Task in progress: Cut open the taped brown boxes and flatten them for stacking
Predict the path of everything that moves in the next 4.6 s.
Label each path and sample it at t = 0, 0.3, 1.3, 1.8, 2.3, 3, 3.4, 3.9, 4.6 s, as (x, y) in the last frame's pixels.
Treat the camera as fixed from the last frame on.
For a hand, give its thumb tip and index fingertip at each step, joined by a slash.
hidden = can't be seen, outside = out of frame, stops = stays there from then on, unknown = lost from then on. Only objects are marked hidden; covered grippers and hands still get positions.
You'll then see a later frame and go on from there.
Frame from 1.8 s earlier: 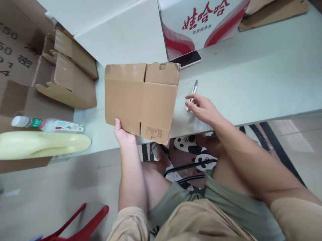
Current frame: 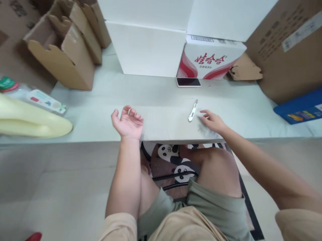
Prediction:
white utility knife: (193, 110) (185, 106) (72, 47) (122, 57) (175, 68) (222, 111) (229, 114) (226, 114) (222, 113)
brown cardboard box: (63, 57) (63, 57) (74, 61) (112, 71) (147, 81) (179, 105) (175, 116) (170, 118) (173, 119)
left hand: (114, 107)/(127, 108) (103, 112)/(114, 112) (85, 118)/(89, 117) (90, 116)/(94, 115) (86, 118)/(93, 117) (139, 109)/(142, 101) (142, 108)/(152, 112) (139, 106)/(149, 118) (151, 108)/(154, 105)
right hand: (201, 118)/(199, 113) (179, 116)/(180, 116) (71, 64)/(76, 55) unknown

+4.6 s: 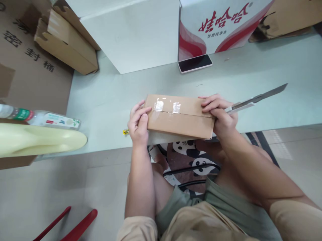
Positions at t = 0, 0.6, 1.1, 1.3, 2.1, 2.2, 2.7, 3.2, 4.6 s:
white utility knife: (244, 105) (209, 115) (238, 114) (231, 115) (206, 96) (209, 93) (230, 139) (220, 146) (221, 147)
brown cardboard box: (180, 115) (156, 82) (176, 95) (173, 97) (162, 111) stops
left hand: (146, 114)/(150, 109) (136, 109)/(144, 108) (164, 119)/(168, 125) (166, 120)/(165, 123) (158, 125)/(167, 113) (159, 123)/(167, 112) (159, 121)/(167, 111) (159, 122)/(167, 111) (157, 123)/(163, 112)
right hand: (209, 110)/(203, 112) (194, 118)/(184, 99) (213, 119)/(195, 103) (206, 117)/(192, 106) (206, 103)/(209, 97) (210, 102)/(210, 95) (212, 133)/(200, 130) (200, 141)/(192, 138) (204, 142)/(201, 141)

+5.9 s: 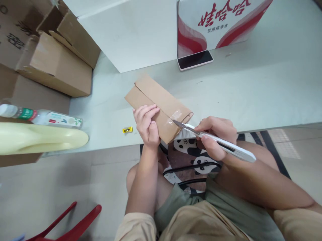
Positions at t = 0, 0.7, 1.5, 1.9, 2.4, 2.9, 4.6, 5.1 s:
white utility knife: (219, 142) (228, 133) (204, 114) (197, 113) (203, 110) (202, 109) (226, 95) (224, 97)
brown cardboard box: (159, 107) (158, 107) (151, 108) (152, 100) (161, 97) (162, 97) (172, 125) (174, 126)
left hand: (152, 121)/(160, 111) (153, 121)/(159, 111) (140, 123)/(147, 115) (118, 115)/(127, 113) (135, 114)/(135, 111) (140, 115)/(137, 108) unknown
right hand: (201, 136)/(198, 138) (216, 127)/(210, 122) (189, 112)/(189, 109) (184, 119)/(188, 108) (186, 120)/(197, 106) (185, 115)/(198, 104) (209, 99)/(216, 92) (204, 101)/(214, 95)

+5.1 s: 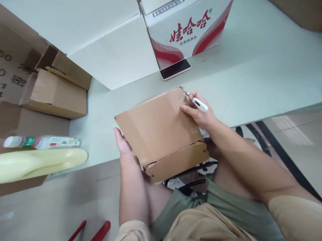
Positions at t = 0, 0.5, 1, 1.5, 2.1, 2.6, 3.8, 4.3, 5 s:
white utility knife: (198, 102) (208, 100) (198, 114) outside (237, 82) (179, 100) (67, 101) (107, 103) (195, 107)
brown cardboard box: (161, 134) (140, 111) (136, 118) (314, 26) (227, 11) stops
brown cardboard box: (56, 95) (56, 95) (56, 95) (56, 95) (56, 95) (56, 95) (78, 96) (109, 103) (163, 116)
left hand: (117, 125)/(136, 123) (110, 127)/(117, 122) (96, 133)/(110, 125) (98, 130)/(112, 128) (103, 127)/(115, 127) (87, 140)/(99, 139) (89, 144)/(93, 144) (86, 143)/(95, 136) (122, 123)/(125, 117)
right hand: (180, 108)/(190, 102) (191, 94)/(193, 95) (175, 112)/(182, 112) outside (222, 81)/(224, 82) (165, 101)/(167, 96) (75, 104)/(72, 105) unknown

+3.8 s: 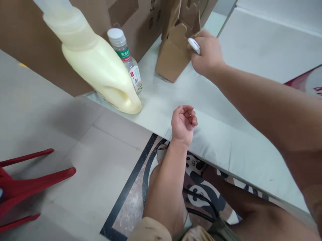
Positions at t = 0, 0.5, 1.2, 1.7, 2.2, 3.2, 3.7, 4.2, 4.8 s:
white utility knife: (194, 46) (246, 88) outside outside outside outside outside (302, 160) outside
brown cardboard box: (177, 46) (203, 80) (247, 139) (241, 138) (233, 134) (249, 146) (249, 143) (239, 118) (253, 127)
left hand: (180, 105)/(190, 110) (209, 110)/(214, 109) (264, 125)/(250, 117) (268, 145)/(251, 124) (269, 160)/(250, 133) (287, 170)/(271, 148) (285, 173)/(265, 149) unknown

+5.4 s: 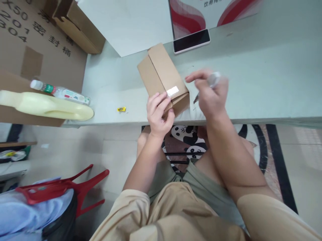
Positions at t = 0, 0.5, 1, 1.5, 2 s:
white utility knife: (209, 84) (227, 83) (198, 114) (194, 116) (220, 105)
left hand: (171, 110)/(171, 98) (182, 105)/(182, 94) (181, 110)/(180, 99) (181, 108)/(177, 100) (178, 110)/(178, 101)
right hand: (196, 78)/(186, 83) (247, 70)/(206, 78) (191, 103)/(186, 107) (184, 108)/(180, 116) (204, 94)/(196, 106)

